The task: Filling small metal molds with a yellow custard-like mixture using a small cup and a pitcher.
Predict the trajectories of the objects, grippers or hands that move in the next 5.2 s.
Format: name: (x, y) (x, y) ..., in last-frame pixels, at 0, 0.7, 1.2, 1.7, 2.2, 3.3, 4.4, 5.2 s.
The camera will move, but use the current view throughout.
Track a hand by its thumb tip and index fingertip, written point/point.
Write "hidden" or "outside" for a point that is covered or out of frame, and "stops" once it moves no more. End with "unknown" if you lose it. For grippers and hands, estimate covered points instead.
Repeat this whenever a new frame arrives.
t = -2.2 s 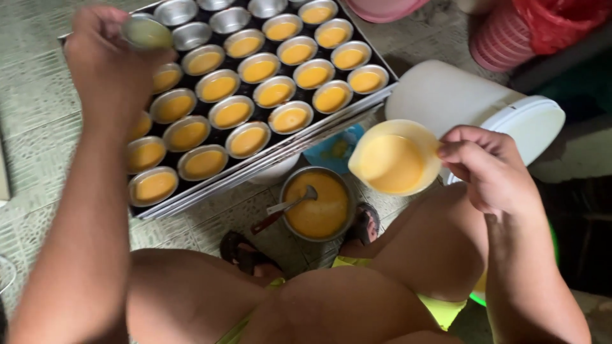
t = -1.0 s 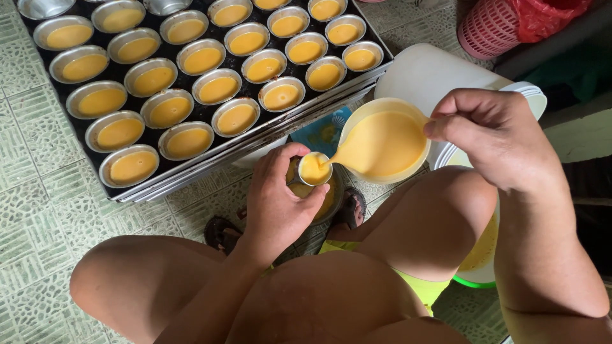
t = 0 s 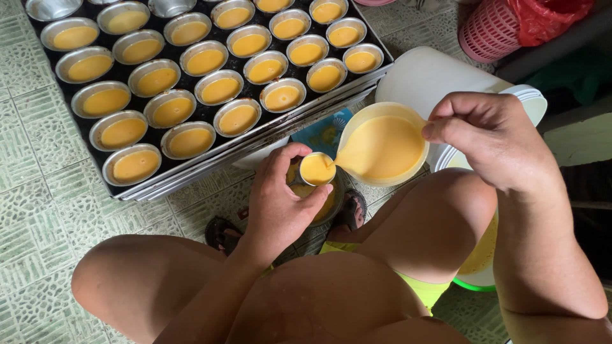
small metal measuring cup: (318, 169) (305, 151) (74, 7) (45, 16) outside (323, 173) (321, 169) (173, 11)
translucent plastic pitcher: (383, 143) (405, 142) (411, 150) (412, 154) (407, 151) (387, 148) (388, 147) (401, 153)
left hand: (326, 190)/(310, 155) (317, 177)/(296, 133) (104, 25)/outside (28, 27)/outside (56, 1)/outside (328, 191)/(316, 158) (331, 191)/(313, 155) (193, 33)/(159, 1)
right hand: (436, 128)/(429, 131) (461, 129)/(449, 128) (463, 144)/(456, 148) (461, 149)/(455, 148) (464, 143)/(454, 142) (435, 135)/(435, 138) (439, 132)/(436, 135) (451, 145)/(442, 145)

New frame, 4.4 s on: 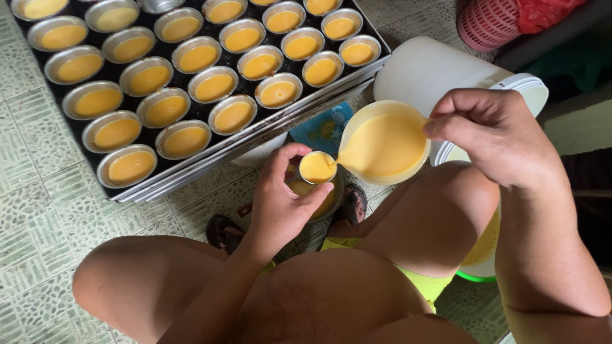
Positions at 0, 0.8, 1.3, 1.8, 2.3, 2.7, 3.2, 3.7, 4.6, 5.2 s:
small metal measuring cup: (318, 167) (162, 12) outside outside (321, 148) (323, 162) (323, 164) (323, 163) (297, 89) outside
translucent plastic pitcher: (384, 142) (399, 148) (401, 151) (398, 143) (387, 139) (387, 135) (393, 132) (390, 134) (405, 129) (403, 144)
left hand: (328, 188)/(309, 153) (183, 33)/(147, 1) outside outside (326, 167)/(313, 130) (330, 180)/(316, 148) (330, 183)/(315, 149) (332, 182)/(315, 148) (309, 113)/(289, 73) outside
right hand: (436, 125)/(432, 129) (448, 138)/(440, 138) (453, 141)/(442, 142) (455, 134)/(444, 134) (435, 126)/(431, 128) (432, 123)/(433, 126) (443, 118)/(443, 119) (438, 120)/(435, 120) (460, 119)/(450, 118) (455, 134)/(445, 134)

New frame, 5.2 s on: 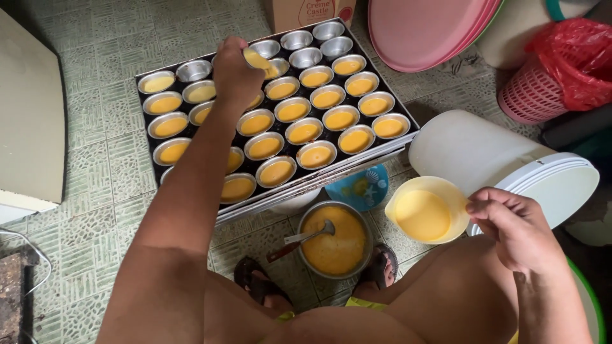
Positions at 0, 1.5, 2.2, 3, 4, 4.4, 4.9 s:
small metal measuring cup: (255, 59) (341, 220) (339, 223) (338, 220) (207, 79) (172, 63) (201, 72)
translucent plastic pitcher: (427, 209) (400, 207) (402, 206) (398, 206) (426, 215) (424, 213) (422, 211)
left hand: (253, 71)/(246, 48) (345, 238)/(337, 206) (345, 242)/(333, 209) (345, 241)/(331, 206) (222, 94)/(198, 70) (167, 79)/(159, 51) (166, 72)/(181, 49)
right hand: (481, 207)/(471, 205) (440, 201)/(442, 205) (443, 199)/(445, 201) (440, 198)/(441, 201) (475, 212)/(466, 211) (473, 210)/(466, 207) (472, 208)/(464, 203)

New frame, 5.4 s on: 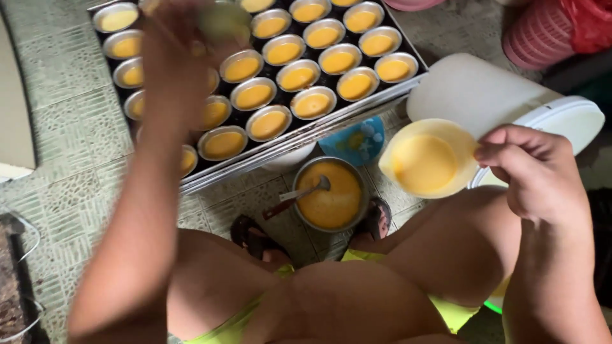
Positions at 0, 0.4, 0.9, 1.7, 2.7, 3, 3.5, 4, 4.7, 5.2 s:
small metal measuring cup: (223, 23) (338, 175) (339, 177) (338, 175) (293, 94) (205, 2) outside outside (335, 172) (340, 179)
translucent plastic pitcher: (429, 158) (402, 159) (404, 155) (402, 156) (421, 155) (424, 163) (424, 165) (421, 166) (400, 164) (399, 158)
left hand: (245, 68)/(216, 22) (341, 193)/(331, 159) (345, 195)/(333, 162) (345, 196)/(330, 163) (305, 119)/(285, 78) (221, 19)/outside outside outside (340, 190)/(327, 157) (345, 197)/(333, 164)
right hand: (489, 150)/(480, 147) (446, 151)/(445, 153) (445, 146)/(445, 147) (443, 146)/(443, 148) (477, 148)/(467, 145) (478, 157)/(468, 156) (477, 160)/(468, 159) (474, 160)/(465, 158) (447, 159)/(444, 160) (441, 150)/(442, 150)

